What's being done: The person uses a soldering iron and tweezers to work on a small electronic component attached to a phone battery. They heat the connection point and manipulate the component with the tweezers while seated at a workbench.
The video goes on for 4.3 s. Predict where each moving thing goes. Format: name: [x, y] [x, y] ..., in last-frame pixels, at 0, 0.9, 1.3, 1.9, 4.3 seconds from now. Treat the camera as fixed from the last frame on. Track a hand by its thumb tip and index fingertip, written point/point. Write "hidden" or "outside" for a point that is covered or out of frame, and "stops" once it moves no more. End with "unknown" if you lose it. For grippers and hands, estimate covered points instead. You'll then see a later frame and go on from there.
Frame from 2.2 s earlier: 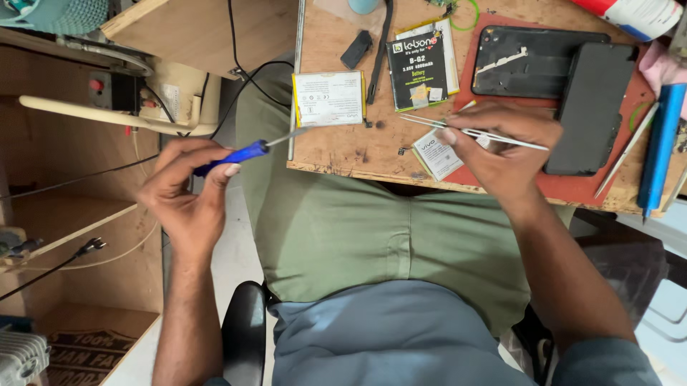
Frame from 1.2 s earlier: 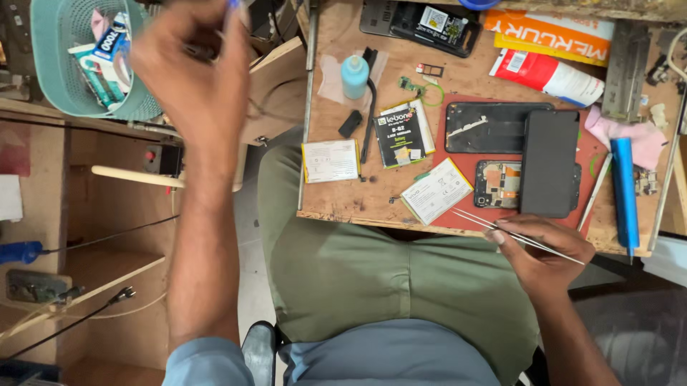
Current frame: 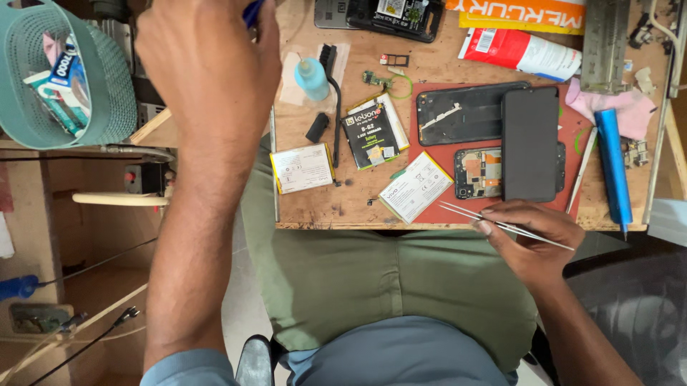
blue-handled soldering iron: [252, 12] [253, 12] [241, 19] [235, 25] [227, 19]
metal tweezers: [507, 226] [425, 194] [458, 174] [400, 97] hidden
white phone battery with yellow edges: [415, 187] [409, 200] [416, 176] [367, 125] [373, 118]
left hand: [261, 8]/[242, 2] [257, 8]/[240, 9] [248, 17]/[220, 14] [244, 23]/[221, 15] [211, 50]/[205, 34]
right hand: [483, 219]/[488, 211] [424, 225]/[418, 198] [439, 178]/[439, 166] [351, 156]/[388, 97] unknown

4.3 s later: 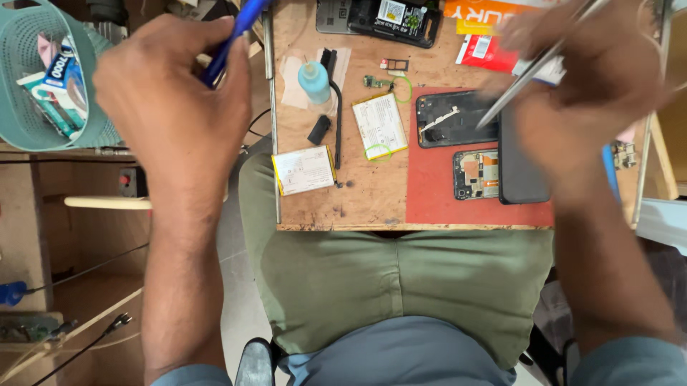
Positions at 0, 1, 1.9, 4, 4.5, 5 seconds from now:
blue-handled soldering iron: [245, 21] [162, 114] [292, 168] [304, 141] stops
metal tweezers: hidden [370, 173] [444, 181] hidden [510, 103] [396, 199]
left hand: [228, 51]/[223, 36] [155, 171]/[134, 154] [296, 196]/[281, 178] [315, 189]/[304, 143] stops

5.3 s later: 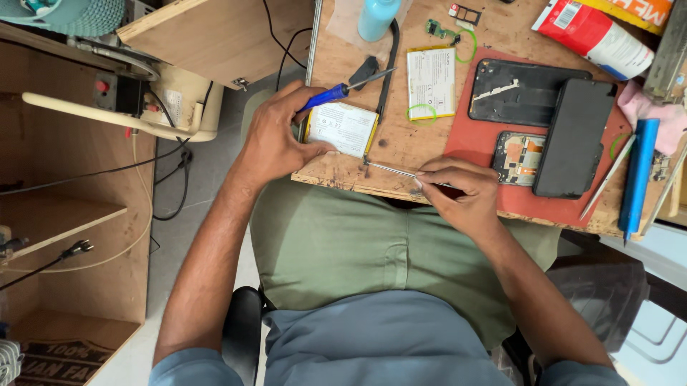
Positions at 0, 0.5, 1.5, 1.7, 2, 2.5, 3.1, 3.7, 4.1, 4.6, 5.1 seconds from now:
metal tweezers: [419, 177] [420, 176] [461, 152] hidden hidden hidden hidden [422, 167] stops
right hand: [422, 179]/[423, 174] [423, 179]/[424, 174] [463, 158]/[472, 156] outside outside outside [641, 29]/[652, 25] [428, 170]/[430, 165] [424, 173]/[425, 168] stops

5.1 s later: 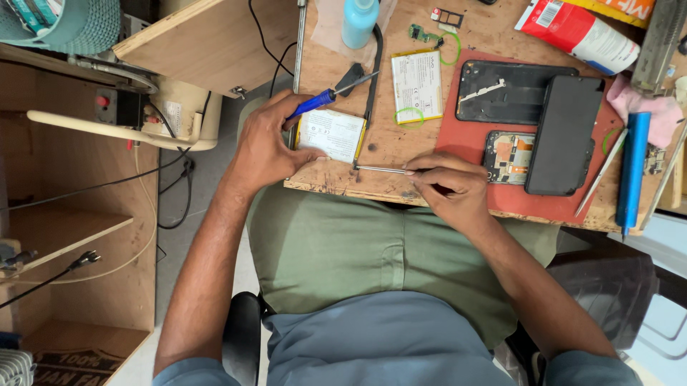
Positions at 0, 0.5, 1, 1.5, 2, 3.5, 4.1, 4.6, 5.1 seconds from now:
metal tweezers: [408, 172] [409, 173] [394, 186] [395, 191] [478, 139] outside outside outside [478, 176]
right hand: [411, 175]/[414, 177] [415, 176]/[416, 175] [384, 190]/[394, 184] [389, 196]/[394, 188] [472, 144]/[462, 138] outside outside outside [484, 179]/[486, 172]

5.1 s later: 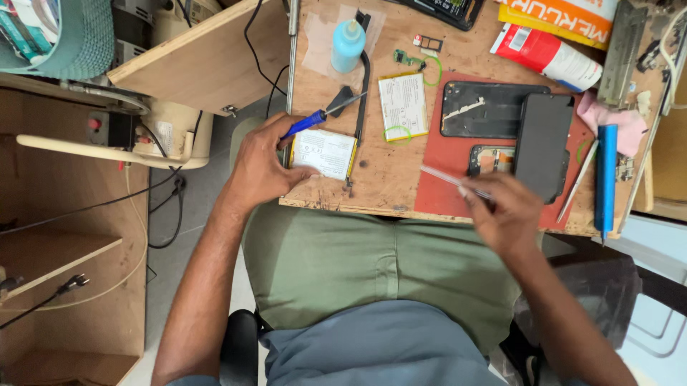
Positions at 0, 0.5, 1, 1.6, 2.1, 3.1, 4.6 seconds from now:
blue-handled soldering iron: [316, 118] [316, 118] [326, 134] [315, 141] [345, 175] [323, 233] [325, 233]
metal tweezers: [462, 184] [455, 197] [476, 196] [466, 205] [481, 186] [434, 191] [430, 192]
left hand: [316, 173]/[312, 123] [316, 173]/[311, 123] [321, 187]/[313, 138] [313, 180]/[302, 148] [335, 199]/[325, 194] [307, 244]/[300, 242] [309, 244]/[302, 241]
right hand: [468, 186]/[469, 180] [476, 221]/[465, 195] [493, 207]/[468, 182] [490, 227]/[468, 200] [481, 198]/[474, 182] [416, 187]/[419, 179] [414, 189]/[415, 179]

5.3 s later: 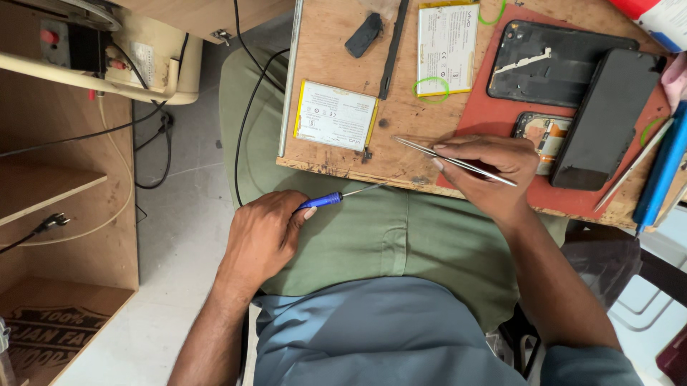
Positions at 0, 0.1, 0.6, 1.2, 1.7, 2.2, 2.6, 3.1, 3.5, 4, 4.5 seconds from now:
blue-handled soldering iron: [332, 198] [332, 200] [331, 197] [319, 195] stops
metal tweezers: [457, 162] [456, 162] [454, 163] [439, 178] [434, 179] [440, 179] [439, 179] [443, 167] [441, 168] [442, 166] [446, 182]
left hand: [312, 209]/[303, 208] [312, 208]/[303, 207] [311, 208]/[301, 207] [301, 205]/[290, 205] stops
right hand: [438, 157]/[442, 143] [438, 159]/[442, 144] [436, 162]/[441, 145] [420, 176]/[425, 161] [417, 177]/[421, 159] [423, 178]/[426, 162] [421, 178]/[424, 161] [421, 164]/[423, 155] [421, 165]/[420, 157] [421, 165]/[421, 155] [427, 178]/[429, 166]

